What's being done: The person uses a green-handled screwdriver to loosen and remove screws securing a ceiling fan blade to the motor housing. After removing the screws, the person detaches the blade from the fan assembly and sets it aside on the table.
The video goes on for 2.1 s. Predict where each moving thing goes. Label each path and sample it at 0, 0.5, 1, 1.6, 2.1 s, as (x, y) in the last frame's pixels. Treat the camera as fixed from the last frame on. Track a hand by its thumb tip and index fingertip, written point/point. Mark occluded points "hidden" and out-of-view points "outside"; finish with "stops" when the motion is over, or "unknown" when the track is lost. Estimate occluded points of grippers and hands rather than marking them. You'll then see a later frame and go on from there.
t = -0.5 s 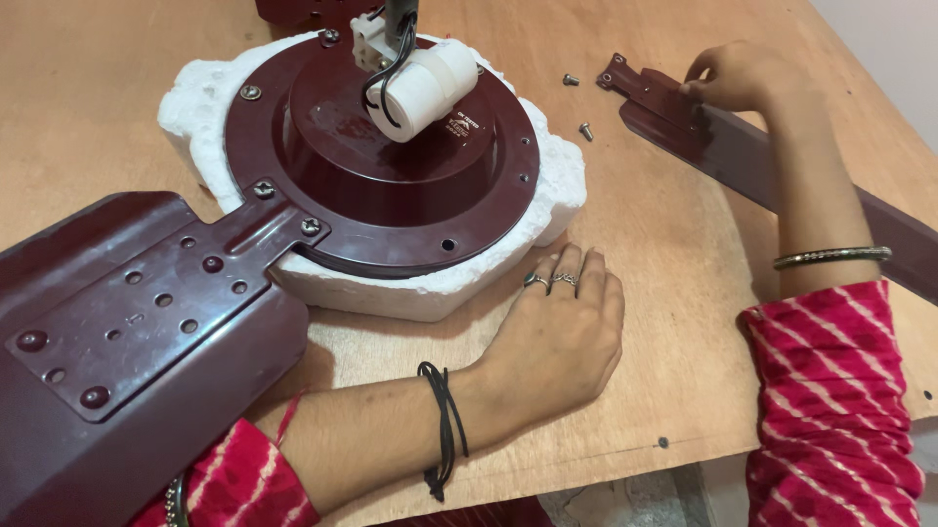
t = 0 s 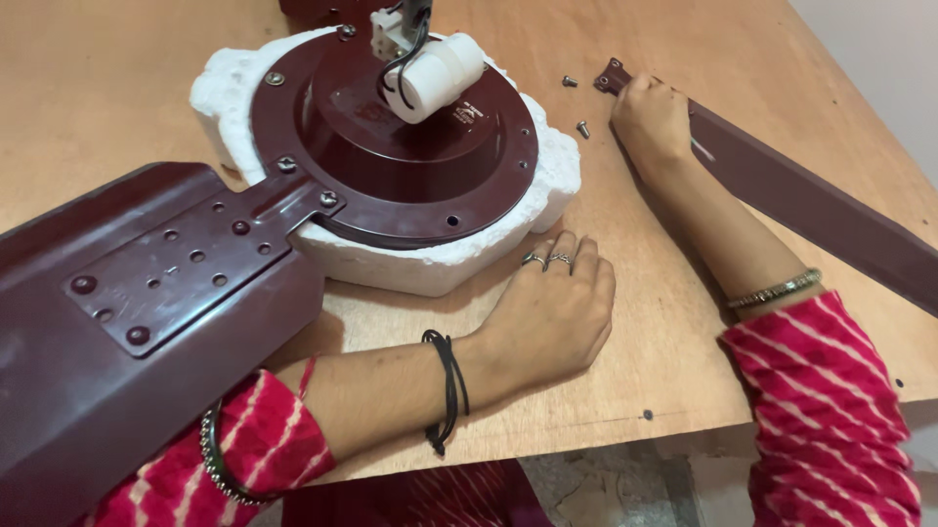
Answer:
green-handled screwdriver: (695, 143) (692, 169) (637, 160) (385, 117) (360, 106)
left hand: (591, 309)/(585, 258) (574, 320)/(574, 278) (449, 476)/(434, 426) (342, 513)/(311, 445) unknown
right hand: (644, 107)/(645, 92) (627, 121)/(629, 112) (612, 118)/(615, 102) (398, 72)/(343, 7) (364, 70)/(361, 2)

